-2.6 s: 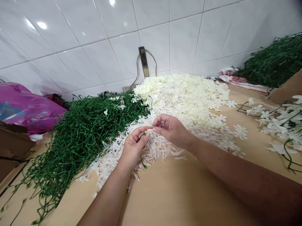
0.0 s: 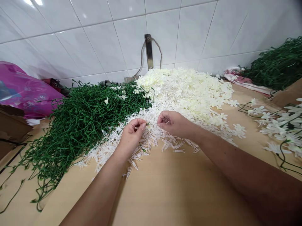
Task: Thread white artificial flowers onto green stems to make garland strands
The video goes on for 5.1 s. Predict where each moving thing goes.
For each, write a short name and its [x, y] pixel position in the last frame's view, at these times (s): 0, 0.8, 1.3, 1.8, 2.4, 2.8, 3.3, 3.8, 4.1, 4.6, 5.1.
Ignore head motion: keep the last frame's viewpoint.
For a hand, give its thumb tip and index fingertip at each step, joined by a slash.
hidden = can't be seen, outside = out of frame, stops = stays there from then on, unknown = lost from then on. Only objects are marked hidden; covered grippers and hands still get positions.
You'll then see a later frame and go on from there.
green forked stem: [141, 145] [144, 146] [140, 152] [138, 158] [138, 158] [138, 158] [138, 158] [138, 158] [140, 158] [137, 150] [138, 144]
white artificial flower: hidden hidden hidden [149, 126] [153, 128] [153, 125] [153, 123] [153, 124] [161, 117] [156, 123] [156, 124]
left hand: [147, 124]/[146, 124] [150, 127]/[150, 127] [145, 123]/[147, 129] [145, 128]/[146, 129] [152, 129]/[150, 130] [152, 127]/[150, 128] [151, 126]/[150, 124] [151, 127]/[150, 128] [155, 154]/[155, 152] [149, 132]/[149, 134] [152, 128]/[149, 129]
right hand: [158, 127]/[159, 126] [157, 126]/[158, 129] [161, 124]/[162, 127] [159, 125]/[157, 128] [158, 127]/[157, 130] [156, 125]/[155, 126] [155, 122]/[159, 121] [154, 126]/[154, 122] [159, 121]/[161, 119] [157, 124]/[158, 123] [157, 124]/[160, 124]

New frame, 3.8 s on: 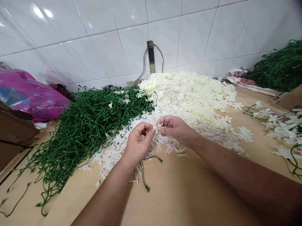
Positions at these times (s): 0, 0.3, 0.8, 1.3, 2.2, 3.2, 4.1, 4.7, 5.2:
green forked stem: [142, 162] [143, 163] [140, 154] [142, 148] [144, 154] [146, 154] [132, 142] [151, 142] [151, 142]
white artificial flower: [156, 127] [165, 120] [160, 127] [160, 127] [153, 132] [154, 131] [137, 120] hidden hidden
left hand: [155, 130]/[154, 131] [159, 158]/[159, 156] [153, 135]/[153, 137] [155, 131]/[152, 133] [153, 130]/[150, 133] [155, 130]/[152, 138] [139, 123]/[139, 128] [139, 129]/[142, 128] [117, 128]/[118, 128]
right hand: [157, 129]/[158, 126] [162, 124]/[164, 122] [161, 127]/[162, 127] [161, 128]/[164, 127] [154, 133]/[158, 134] [153, 133]/[157, 132] [161, 140]/[161, 135] [173, 117]/[171, 119] [176, 111]/[173, 112]

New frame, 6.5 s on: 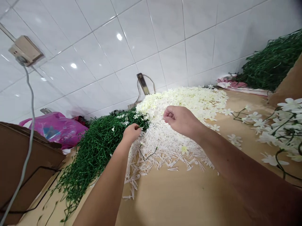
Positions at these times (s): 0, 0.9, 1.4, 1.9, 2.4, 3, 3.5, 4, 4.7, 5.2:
green forked stem: [144, 159] [144, 159] [144, 159] [144, 159] [144, 159] [144, 159] [144, 159] [144, 159] [149, 152] [123, 145]
white artificial flower: hidden [140, 140] [140, 146] [143, 145] [143, 147] [143, 146] [141, 148] [141, 149] [149, 139] [147, 147]
left hand: [142, 129]/[140, 131] [139, 145]/[140, 143] [142, 148]/[141, 148] [143, 148]/[142, 148] [145, 149]/[146, 151] [143, 148]/[143, 146] [142, 149]/[142, 147] [142, 150]/[142, 148] [148, 153]/[150, 153] [120, 141]/[117, 141]
right hand: [166, 119]/[165, 121] [148, 143]/[146, 145] [147, 145]/[146, 146] [147, 145]/[147, 147] [148, 145]/[147, 148] [146, 147]/[146, 148] [145, 148]/[145, 151] [144, 149]/[143, 145] [147, 140]/[152, 142] [145, 149]/[149, 147]

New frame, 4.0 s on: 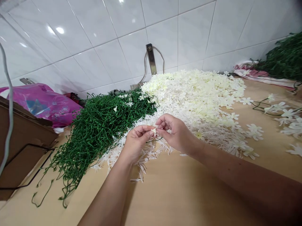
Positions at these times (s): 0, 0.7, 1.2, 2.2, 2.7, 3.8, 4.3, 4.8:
green forked stem: [152, 141] [159, 136] [130, 125] [149, 146] [147, 147] [145, 159] [149, 153] [146, 156]
white artificial flower: hidden hidden [125, 134] [142, 148] [152, 157] [155, 168] [162, 161] [155, 163]
white artificial flower: [154, 131] [165, 121] [162, 129] [159, 126] [157, 128] [155, 132] stops
left hand: [157, 132]/[155, 130] [159, 137]/[161, 136] [128, 121]/[124, 120] [152, 129]/[154, 125] [154, 128]/[153, 130] [156, 133]/[151, 137] [156, 131]/[153, 135] [154, 132]/[153, 135]
right hand: [158, 131]/[157, 127] [163, 121]/[167, 124] [159, 131]/[163, 129] [157, 128]/[160, 129] [157, 126]/[161, 129] [154, 134]/[160, 134] stops

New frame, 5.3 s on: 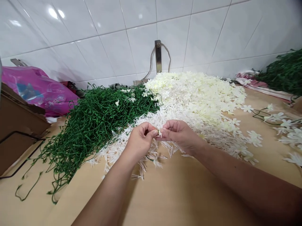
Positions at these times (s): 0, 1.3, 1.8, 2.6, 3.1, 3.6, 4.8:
green forked stem: [147, 156] [149, 156] [151, 154] [151, 150] [155, 155] [152, 148] hidden
white artificial flower: [157, 163] [159, 162] [163, 160] [161, 159] [160, 169] [158, 161] hidden
left hand: [158, 132]/[156, 135] [159, 130]/[157, 138] [161, 131]/[158, 140] [162, 131]/[160, 133] [163, 135]/[157, 140] [164, 130]/[159, 134] [158, 130]/[159, 132]
right hand: [160, 131]/[165, 133] [162, 132]/[165, 133] [163, 134]/[165, 132] [165, 131]/[166, 131] [162, 140]/[166, 135] [164, 132]/[167, 130] [267, 140]/[261, 135]

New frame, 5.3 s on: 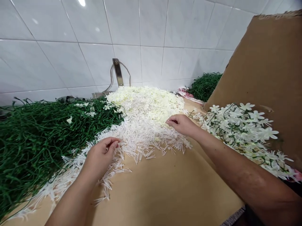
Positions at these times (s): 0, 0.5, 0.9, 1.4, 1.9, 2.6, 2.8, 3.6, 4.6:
left hand: [119, 142]/[119, 142] [143, 129]/[142, 129] [153, 116]/[151, 118] [157, 132]/[155, 131] [159, 134]/[158, 133] [160, 135]/[156, 134] [161, 136]/[158, 135] [129, 123]/[128, 123] [128, 118]/[120, 117]
right hand: [168, 122]/[169, 127] [177, 117]/[173, 116] [176, 119]/[175, 117] [165, 130]/[165, 131] [163, 133]/[163, 134] [163, 134]/[162, 136] [163, 135]/[163, 137] [161, 135]/[162, 136] [162, 133]/[164, 134]

